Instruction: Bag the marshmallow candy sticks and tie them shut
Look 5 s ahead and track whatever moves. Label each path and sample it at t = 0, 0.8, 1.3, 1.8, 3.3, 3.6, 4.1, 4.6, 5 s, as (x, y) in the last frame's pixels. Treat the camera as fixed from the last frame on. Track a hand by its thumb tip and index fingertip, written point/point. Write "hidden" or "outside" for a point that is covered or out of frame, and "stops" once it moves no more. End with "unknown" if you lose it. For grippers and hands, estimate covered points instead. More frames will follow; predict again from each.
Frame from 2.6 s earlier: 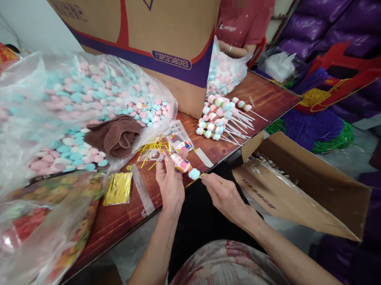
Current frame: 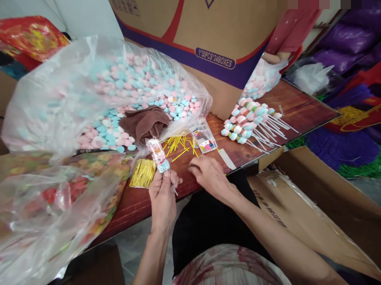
pastel marshmallow candy stick: (160, 158) (175, 151) (181, 150) (186, 148) (203, 150) (203, 150) (205, 149) (222, 159) (218, 153)
clear printed candy bag: (159, 156) (175, 150) (181, 149) (186, 147) (203, 148) (203, 149) (206, 146) (222, 157) (217, 151)
gold twist tie: hidden hidden (194, 143) (180, 166) (202, 165) (204, 168) (208, 166) (225, 155) hidden
left hand: (173, 170)/(173, 177) (180, 164)/(175, 166) unknown
right hand: (191, 167)/(191, 170) (202, 150)/(199, 149) (201, 147)/(197, 147) (192, 167)/(191, 166) (205, 165)/(208, 170) (204, 164)/(210, 168) (213, 168)/(207, 172) (227, 160)/(226, 167) (235, 177)/(231, 189)

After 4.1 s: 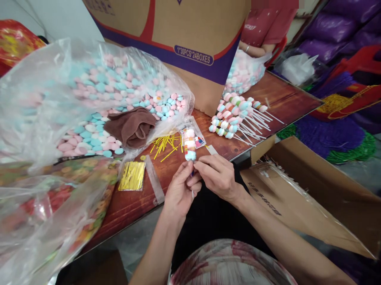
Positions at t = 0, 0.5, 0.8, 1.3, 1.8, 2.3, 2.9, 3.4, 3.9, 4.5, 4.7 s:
pastel marshmallow candy stick: (190, 147) (204, 156) (202, 151) (324, 159) hidden hidden hidden hidden hidden hidden hidden
clear printed candy bag: (190, 145) (204, 155) (201, 149) (324, 160) hidden hidden hidden hidden hidden hidden hidden
gold twist tie: (193, 164) (207, 152) hidden hidden hidden hidden hidden hidden hidden hidden hidden
pastel marshmallow candy stick: (221, 132) (221, 132) (221, 132) (221, 132) (221, 132) (221, 132) (221, 132) (221, 132) (211, 137) (211, 157) (209, 158)
clear printed candy bag: hidden hidden (195, 129) (195, 133) (204, 146) (205, 153) (194, 151) (188, 150) (181, 147) (181, 150) (182, 151)
left hand: (195, 162)/(191, 166) (182, 156)/(193, 168) (220, 164)/(217, 168) (192, 136)/(192, 136) (200, 146)/(200, 146) (197, 153)/(196, 152) (195, 148)/(187, 154) (182, 143)/(181, 149) (168, 145)/(172, 148) (170, 143)/(170, 147) (174, 143)/(172, 148)
right hand: (198, 166)/(193, 170) (209, 157)/(208, 164) (219, 173)/(216, 185) (307, 151)/(298, 151) (205, 150)/(204, 150) (204, 153)/(205, 159) (211, 148)/(214, 165) (240, 127)/(236, 128) (234, 149)/(230, 153) (238, 164)/(233, 165) (236, 164)/(232, 167)

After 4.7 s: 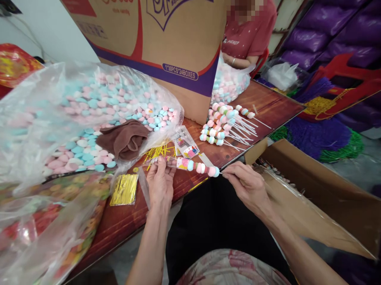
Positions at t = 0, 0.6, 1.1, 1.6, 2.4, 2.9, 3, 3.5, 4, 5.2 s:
pastel marshmallow candy stick: (200, 168) (197, 172) (192, 171) (189, 170) (176, 159) (172, 158) (170, 160) (126, 173) (134, 169) (167, 156)
clear printed candy bag: (173, 163) (177, 167) (175, 167) (180, 164) (178, 161) (175, 161) (170, 162) (123, 173) (129, 170) (164, 156)
left hand: (165, 155)/(164, 160) (168, 156)/(169, 162) (171, 160)/(171, 165) (182, 159)/(184, 159) (182, 161)/(186, 162) (191, 169)/(195, 169) (188, 172)/(191, 169) (144, 188)/(143, 183) (140, 185)/(138, 190) (166, 169)/(165, 174)
right hand: (226, 173)/(223, 176) (220, 175)/(219, 183) (215, 178)/(213, 188) (207, 179)/(209, 190) (204, 186)/(205, 197) (195, 182)/(197, 192) (190, 178)/(191, 186) (169, 183)/(169, 191) unknown

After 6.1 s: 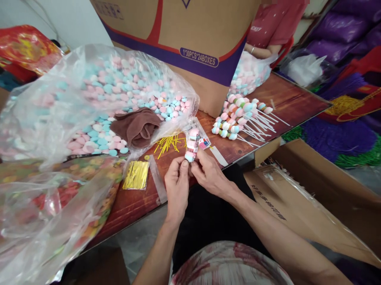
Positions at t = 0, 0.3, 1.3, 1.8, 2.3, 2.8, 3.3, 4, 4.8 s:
pastel marshmallow candy stick: (192, 147) (188, 145) (195, 152) (321, 140) hidden hidden hidden hidden hidden
clear printed candy bag: (192, 145) (188, 142) (196, 150) (323, 139) hidden hidden hidden hidden hidden
pastel marshmallow candy stick: hidden hidden hidden hidden (232, 123) (232, 123) (232, 123) (225, 130) (223, 154)
clear printed candy bag: hidden hidden hidden (198, 134) (203, 141) (191, 159) (196, 160) (186, 153) (182, 155)
left hand: (190, 160)/(191, 161) (192, 161)/(189, 161) (193, 160)/(199, 167) (204, 140)/(203, 135) (204, 139)/(200, 142) (200, 154)/(194, 155) (196, 151)/(191, 155) (181, 146)/(177, 151) (179, 145)/(175, 151)
right hand: (194, 161)/(195, 163) (195, 158)/(197, 164) (208, 160)/(203, 170) (301, 157)/(295, 158) (221, 151)/(218, 151) (204, 155)/(212, 166) (214, 151)/(219, 168) (247, 141)/(241, 143) (251, 161)/(245, 162)

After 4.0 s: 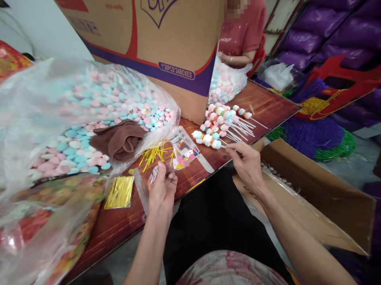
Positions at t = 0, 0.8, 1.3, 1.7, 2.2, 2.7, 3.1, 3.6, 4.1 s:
pastel marshmallow candy stick: (207, 139) (205, 164) (199, 174) (190, 173) (188, 175) (185, 172) (184, 173) (180, 170) (179, 174)
clear printed candy bag: (170, 165) (167, 167) (170, 170) (172, 171) (172, 173) (174, 165) (174, 168) (173, 166) (169, 169)
left hand: (165, 159)/(162, 163) (162, 158)/(159, 164) (167, 159)/(164, 163) (167, 161)/(164, 163) (169, 163)/(166, 166) (178, 165)/(183, 165) (169, 160)/(177, 165) (176, 163)/(183, 166) (167, 164)/(173, 163)
right hand: (229, 148)/(224, 150) (233, 169)/(228, 170) (228, 177)/(223, 178) (216, 180)/(210, 182) (211, 181)/(208, 186) (203, 182)/(202, 191) (206, 180)/(206, 189) (200, 181)/(198, 188) (196, 183)/(197, 193)

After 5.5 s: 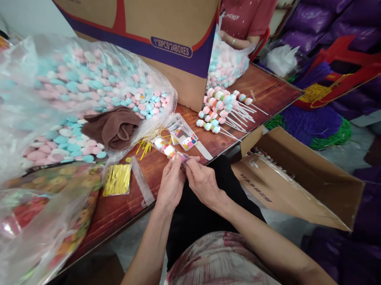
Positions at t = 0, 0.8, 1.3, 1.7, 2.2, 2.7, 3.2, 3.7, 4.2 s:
pastel marshmallow candy stick: (167, 150) (164, 144) (151, 151) (115, 166) (122, 162) (129, 156) (136, 151) (147, 146) (158, 145)
clear printed candy bag: (170, 152) (167, 148) (155, 153) (114, 165) (121, 161) (128, 154) (135, 149) (147, 144) (158, 142)
gold twist tie: hidden hidden hidden hidden hidden hidden (162, 149) (161, 150) (159, 160)
left hand: (181, 152)/(189, 156) (170, 155)/(182, 153) (174, 161)/(178, 155) (129, 180)/(139, 169) (131, 175)/(130, 184) (135, 169)/(136, 173) (142, 165)/(136, 167) (153, 159)/(147, 161) (158, 156)/(158, 164)
right hand: (188, 165)/(184, 171) (188, 171)/(192, 183) (177, 171)/(180, 178) (145, 187)/(151, 204) (157, 140)/(155, 140) (168, 146)/(164, 147) (169, 142)/(165, 145) (168, 143)/(168, 143) (166, 160)/(163, 160)

